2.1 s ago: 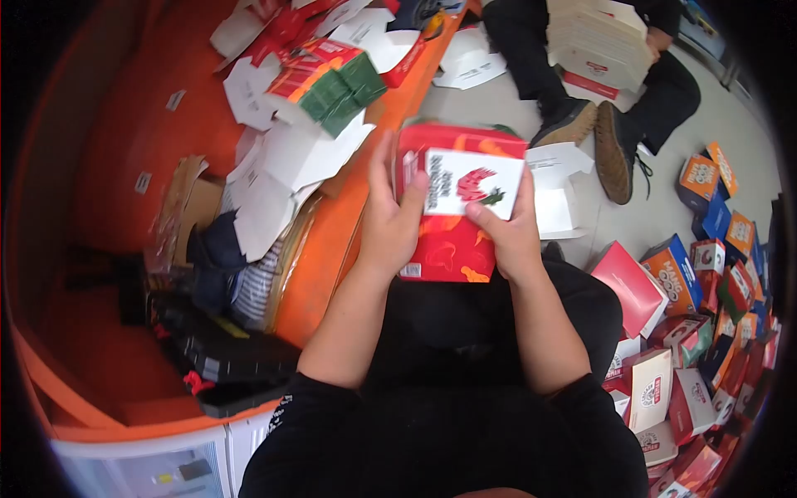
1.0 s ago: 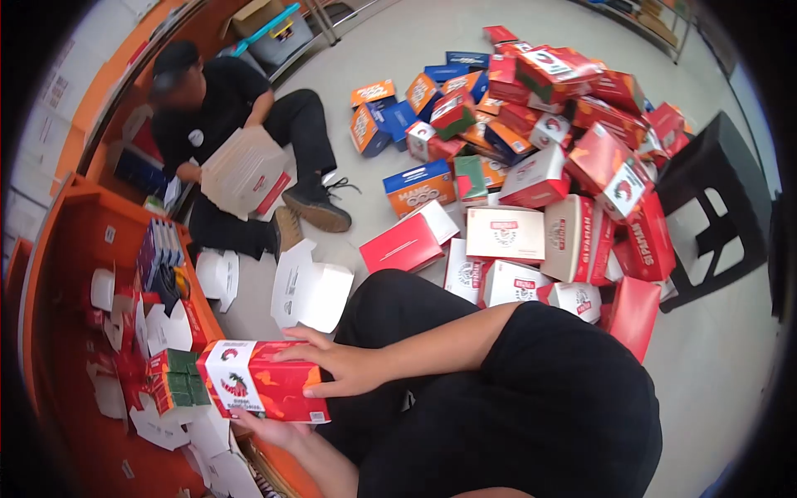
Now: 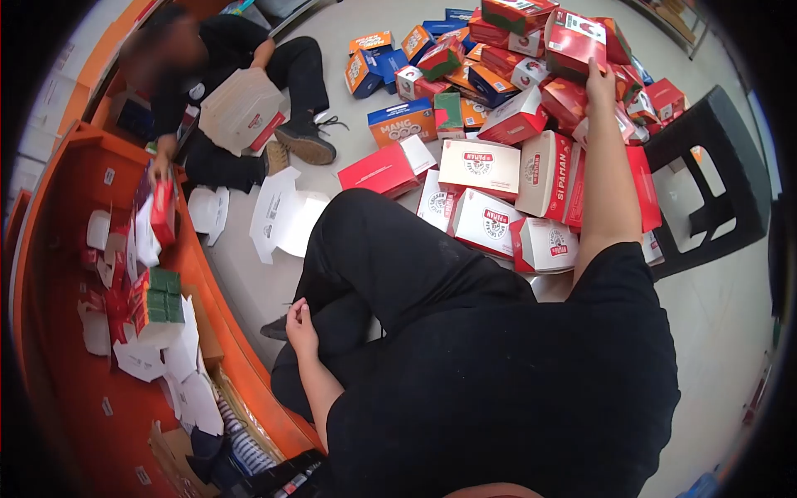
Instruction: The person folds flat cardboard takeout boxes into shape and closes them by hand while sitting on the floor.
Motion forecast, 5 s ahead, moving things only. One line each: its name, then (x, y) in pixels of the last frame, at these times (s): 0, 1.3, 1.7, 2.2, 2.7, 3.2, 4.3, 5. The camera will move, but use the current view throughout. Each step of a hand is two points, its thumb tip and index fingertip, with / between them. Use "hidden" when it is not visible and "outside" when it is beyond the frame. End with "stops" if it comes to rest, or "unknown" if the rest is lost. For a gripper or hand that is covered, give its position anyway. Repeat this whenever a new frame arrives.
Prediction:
red Ayam Bang Dava takeout box: hidden hidden hidden hidden hidden hidden (156, 381) (247, 280)
stack of nested red and green boxes: (157, 306) (155, 317) (156, 316) (156, 310) (152, 321) stops
left hand: (303, 304)/(302, 298) (157, 324)/(160, 323) (165, 319)/(168, 322) (160, 325)/(161, 328) (155, 336)/(157, 340) (167, 341)/(168, 345) (182, 374)/(180, 368) (202, 346)/(190, 349)
right hand: (588, 56)/(604, 63) (280, 264)/(280, 259) (283, 267)/(283, 261) (281, 269)/(282, 263) (280, 270)/(282, 264) (199, 264)/(195, 257) (143, 308)/(145, 299) (247, 236)/(248, 227)

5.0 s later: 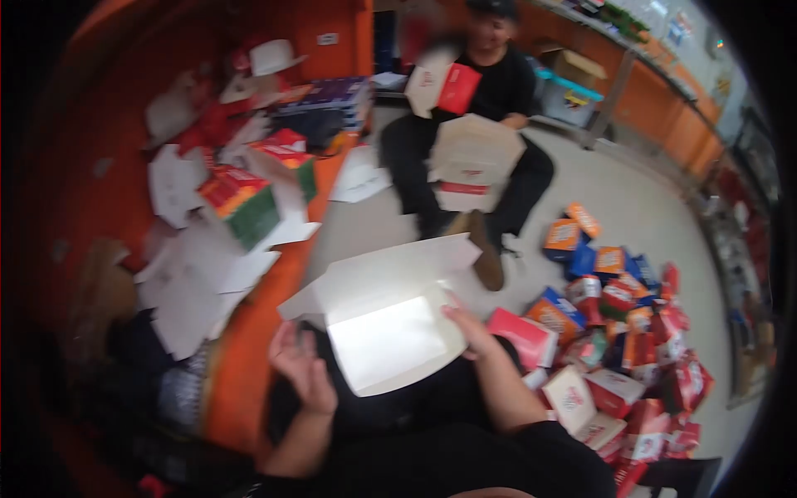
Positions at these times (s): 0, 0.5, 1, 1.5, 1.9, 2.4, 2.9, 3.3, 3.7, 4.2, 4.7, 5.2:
red Ayam Bang Dava takeout box: (389, 326) (343, 339) (330, 341) (371, 362) (379, 332) (380, 343) (374, 342) (327, 395) (325, 403) (310, 413) (302, 418) (317, 426)
left hand: (318, 361)/(281, 325) (283, 342)/(289, 332) (279, 334)/(288, 316) (317, 330)/(317, 313) (322, 317)/(327, 310) (329, 330)/(323, 313) (319, 312)/(317, 304) (266, 363)/(263, 355) (256, 393)/(264, 380) (269, 408)/(266, 404) (262, 416)/(256, 399) (282, 417)/(275, 410)
right hand: (441, 307)/(434, 289) (410, 288)/(378, 288) (448, 266)/(387, 272) (422, 327)/(391, 288) (407, 290)/(399, 289) (401, 292)/(389, 299) (397, 297)/(386, 297) (342, 363)/(337, 348) (342, 348)/(330, 338) (334, 359)/(323, 361) (329, 373)/(325, 369) (310, 405)/(304, 390)

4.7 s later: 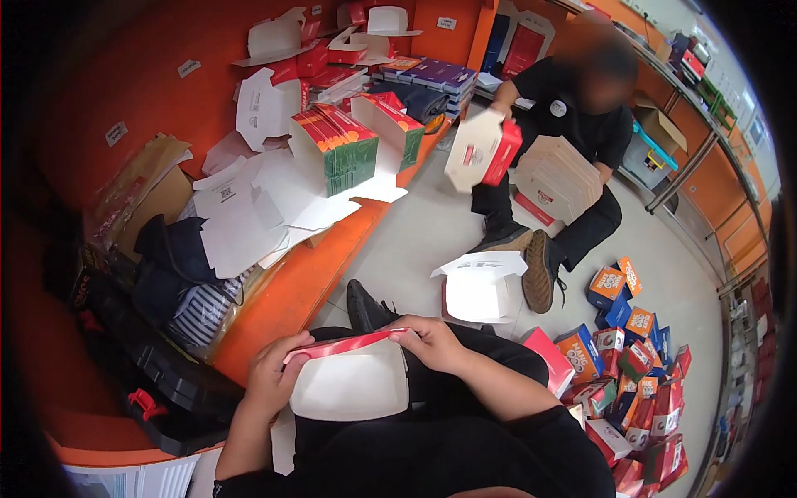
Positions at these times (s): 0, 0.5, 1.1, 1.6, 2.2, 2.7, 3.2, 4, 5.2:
red Ayam Bang Dava takeout box: (349, 373) (362, 385) (342, 385) (342, 374) (341, 367) (342, 376) (334, 378) (321, 368) (324, 354)
left hand: (306, 361)/(307, 341) (329, 367)/(326, 358) (307, 362)/(313, 355) (284, 349)/(284, 342) (303, 386)/(296, 360) (301, 395)/(291, 362) (307, 409)/(282, 359) (295, 387)/(273, 347) (277, 367)/(274, 345)
right hand: (392, 337)/(385, 332) (364, 363)/(360, 346) (361, 359)/(359, 351) (378, 338)/(367, 319) (395, 377)/(381, 348) (385, 369)/(377, 337) (380, 396)/(376, 339) (373, 384)/(371, 337) (373, 376)/(374, 325)

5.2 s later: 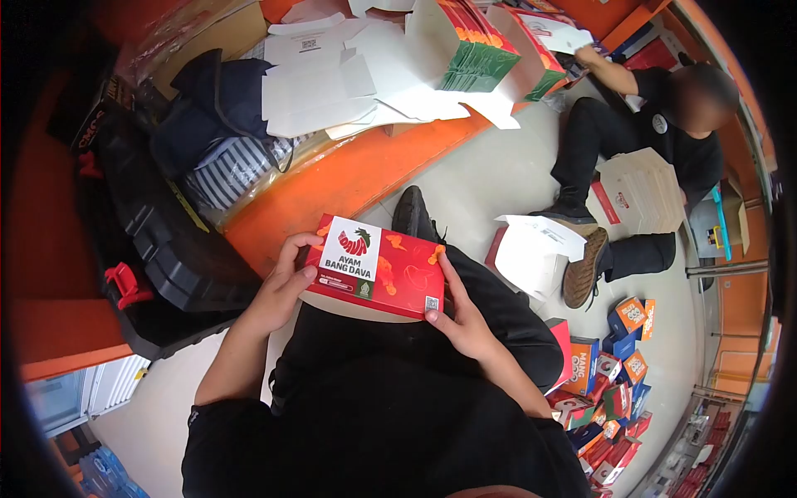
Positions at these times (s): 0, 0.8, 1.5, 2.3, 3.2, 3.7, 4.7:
red Ayam Bang Dava takeout box: (376, 269) (373, 263) (364, 277) (373, 282) (497, 220) (546, 251) (480, 237)
left hand: (314, 270)/(316, 238) (329, 275)/(306, 217) (316, 258)/(307, 224) (317, 259)/(320, 223) (469, 237)/(450, 173) (527, 303)/(555, 247) (458, 215)/(426, 162)
right hand: (422, 314)/(443, 255) (435, 266)/(438, 236) (427, 270)/(431, 264) (434, 257)/(428, 260) (531, 257)/(528, 232) (496, 290)/(578, 254) (452, 315)/(504, 257)

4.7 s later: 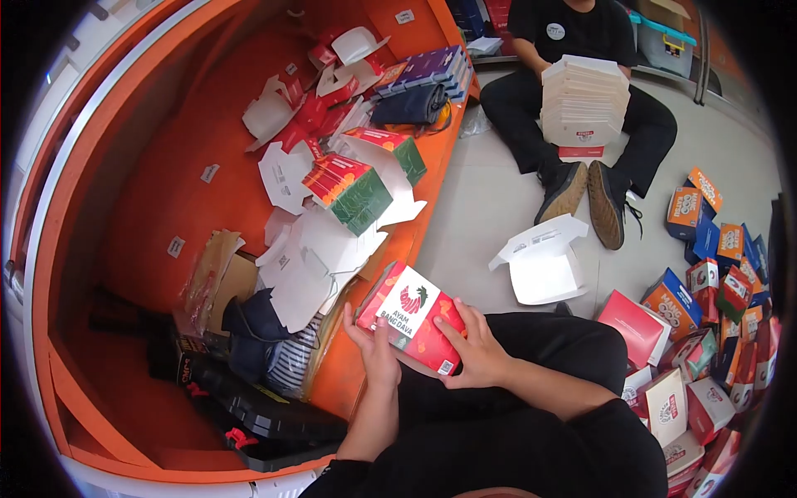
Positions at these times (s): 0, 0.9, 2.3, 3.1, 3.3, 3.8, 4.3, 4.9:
red Ayam Bang Dava takeout box: (412, 319) (460, 323) (446, 345) (434, 358) (436, 360) (441, 350) hidden hidden
left hand: (380, 320)/(348, 303) (443, 334)/(419, 295) (421, 358)/(410, 322) (390, 344)/(389, 334) (394, 348)/(396, 343) (385, 322)/(396, 315) (461, 323)/(460, 316) (447, 329)/(445, 325)
right hand: (442, 378)/(436, 319) (474, 309)/(495, 257) (463, 331)/(455, 307) (466, 318)/(457, 312) (463, 321)/(455, 315) (472, 330)/(462, 304) unknown

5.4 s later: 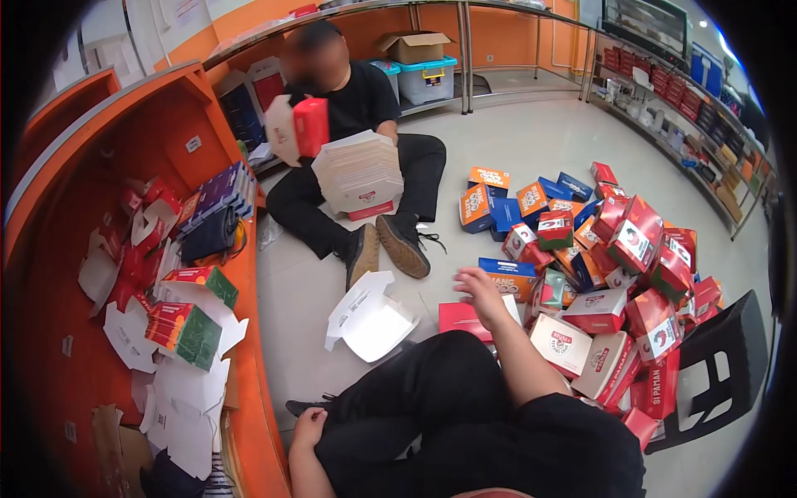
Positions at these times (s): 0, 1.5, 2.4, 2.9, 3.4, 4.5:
stack of nested red and green boxes: (183, 332) (183, 332) (180, 334) (181, 335) (182, 334) (161, 345)
left hand: (324, 412)/(321, 411) (201, 363)/(178, 364) (197, 360)/(193, 359) (189, 355)/(189, 355) (192, 353)/(193, 353) (168, 363)/(167, 358)
right hand: (463, 276)/(459, 271) (392, 360)/(390, 348) (391, 359)/(390, 349) (388, 361)/(390, 350) (390, 361)/(390, 350) (223, 285)/(223, 257)

